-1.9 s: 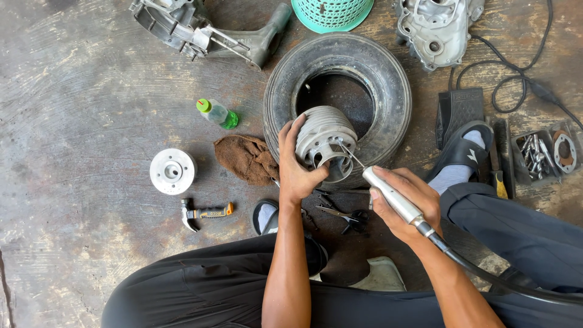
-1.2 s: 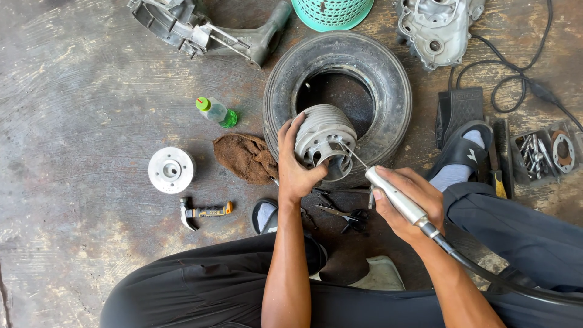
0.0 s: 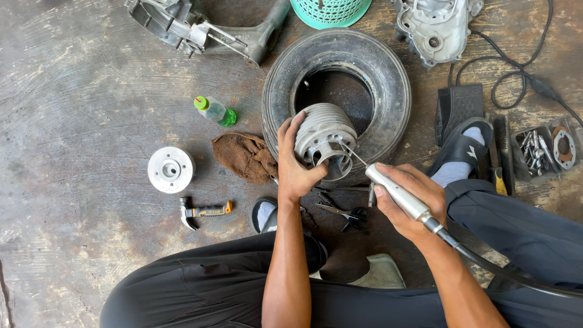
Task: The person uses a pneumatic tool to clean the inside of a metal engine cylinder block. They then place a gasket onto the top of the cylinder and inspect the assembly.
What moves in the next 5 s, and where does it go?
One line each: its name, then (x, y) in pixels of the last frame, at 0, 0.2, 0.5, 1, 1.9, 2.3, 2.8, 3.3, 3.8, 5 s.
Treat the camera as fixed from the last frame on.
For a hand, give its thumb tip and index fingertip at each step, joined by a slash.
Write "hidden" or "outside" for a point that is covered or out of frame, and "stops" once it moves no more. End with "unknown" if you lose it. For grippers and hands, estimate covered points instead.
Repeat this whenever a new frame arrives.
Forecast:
silver rotary grinder with hose: (398, 192) (398, 192) (398, 191) (398, 191) (396, 190) (395, 189) (393, 188) (394, 188) (395, 190) (422, 184)
left hand: (329, 166)/(305, 114) (329, 166)/(305, 113) (329, 166)/(305, 114) (329, 166)/(305, 113) (331, 165)/(305, 113) (332, 166)/(306, 114) (330, 166)/(307, 113) (331, 165)/(307, 112) (330, 165)/(306, 113) (328, 154)/(299, 117)
right hand: (377, 183)/(376, 167) (377, 184)/(376, 166) (376, 183)/(375, 165) (377, 183)/(375, 165) (375, 182)/(374, 165) (374, 180)/(373, 163) (372, 180)/(373, 162) (374, 181)/(373, 162) (374, 183)/(373, 166) (395, 172)/(397, 155)

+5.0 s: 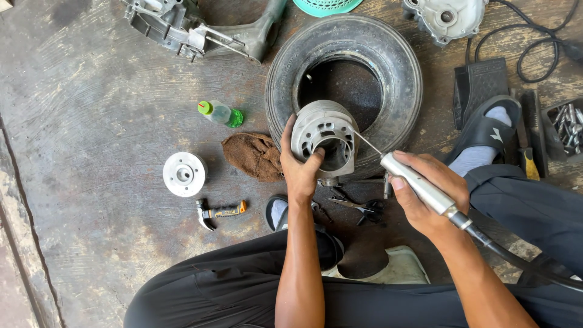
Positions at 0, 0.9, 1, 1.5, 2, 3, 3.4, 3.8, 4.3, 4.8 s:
finned metal engine cylinder block: (326, 138) (327, 142) (327, 141) (327, 141) (321, 138) (312, 136) stops
silver rotary grinder with hose: (420, 185) (409, 190) (407, 190) (404, 190) (417, 202) (418, 174) (413, 173) (408, 174) stops
left hand: (326, 153)/(295, 116) (327, 165)/(299, 119) (327, 164)/(299, 119) (327, 166)/(299, 118) (332, 171)/(293, 121) (326, 169)/(280, 131) stops
right hand: (390, 173)/(392, 154) (387, 182)/(382, 164) (385, 182)/(381, 164) (382, 182)/(378, 163) (388, 198)/(395, 171) (382, 172)/(391, 148) (374, 167)/(382, 149) stops

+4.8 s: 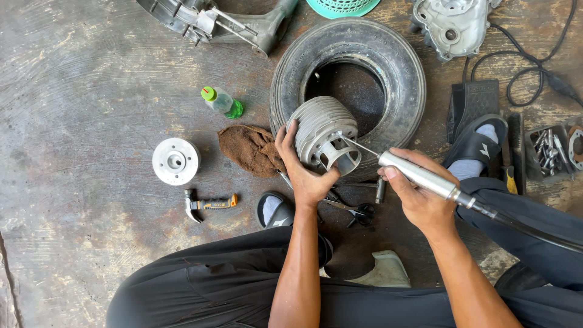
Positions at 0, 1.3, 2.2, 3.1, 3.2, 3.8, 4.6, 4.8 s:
silver rotary grinder with hose: (419, 175) (417, 175) (418, 176) (417, 175) (417, 175) (417, 175) (438, 177) (426, 179)
right hand: (385, 168)/(392, 151) (383, 166)/(390, 150) (380, 165)/(389, 150) (382, 166)/(390, 151) (380, 165)/(389, 151) (382, 165)/(390, 150) (404, 170)/(413, 151) (388, 168)/(397, 153)

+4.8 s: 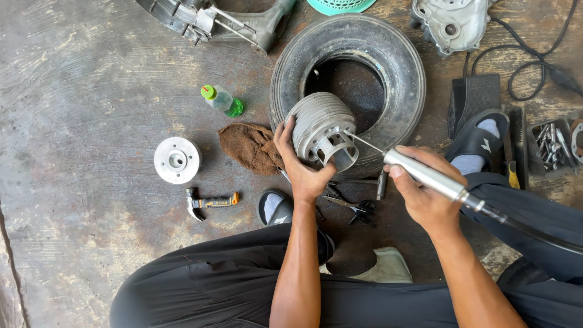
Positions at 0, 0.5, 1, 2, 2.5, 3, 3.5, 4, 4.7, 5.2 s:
silver rotary grinder with hose: (425, 175) (416, 174) (415, 173) (420, 173) (417, 172) (416, 172) (414, 173) (412, 173) (413, 187) (431, 194)
left hand: (333, 164)/(292, 118) (333, 164)/(292, 118) (334, 164)/(293, 117) (333, 163)/(293, 117) (335, 164)/(294, 117) (335, 164)/(295, 118) (335, 163)/(296, 118) (336, 164)/(296, 118) (338, 165)/(298, 119) (317, 157)/(290, 118)
right hand: (387, 165)/(396, 150) (379, 165)/(388, 149) (377, 164)/(386, 147) (380, 163)/(388, 148) (378, 163)/(386, 148) (379, 162)/(387, 147) (378, 160)/(388, 147) (379, 159)/(387, 147) (377, 170)/(389, 158) (395, 177)/(409, 160)

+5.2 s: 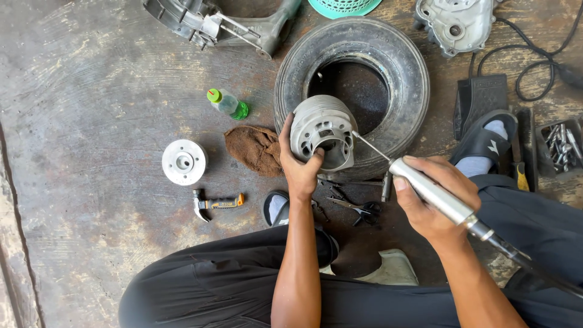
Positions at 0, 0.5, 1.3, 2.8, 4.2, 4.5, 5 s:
silver rotary grinder with hose: (432, 192) (432, 184) (423, 183) (413, 182) (405, 180) (403, 179) (410, 192)
left hand: (319, 156)/(292, 117) (329, 153)/(299, 115) (334, 160)/(302, 117) (339, 166)/(303, 117) stops
right hand: (396, 176)/(410, 158) (398, 165)/(407, 153) (389, 167)/(398, 156) (383, 168)/(389, 156) (376, 167)/(381, 151) (377, 166)/(379, 151) (383, 176)/(387, 162)

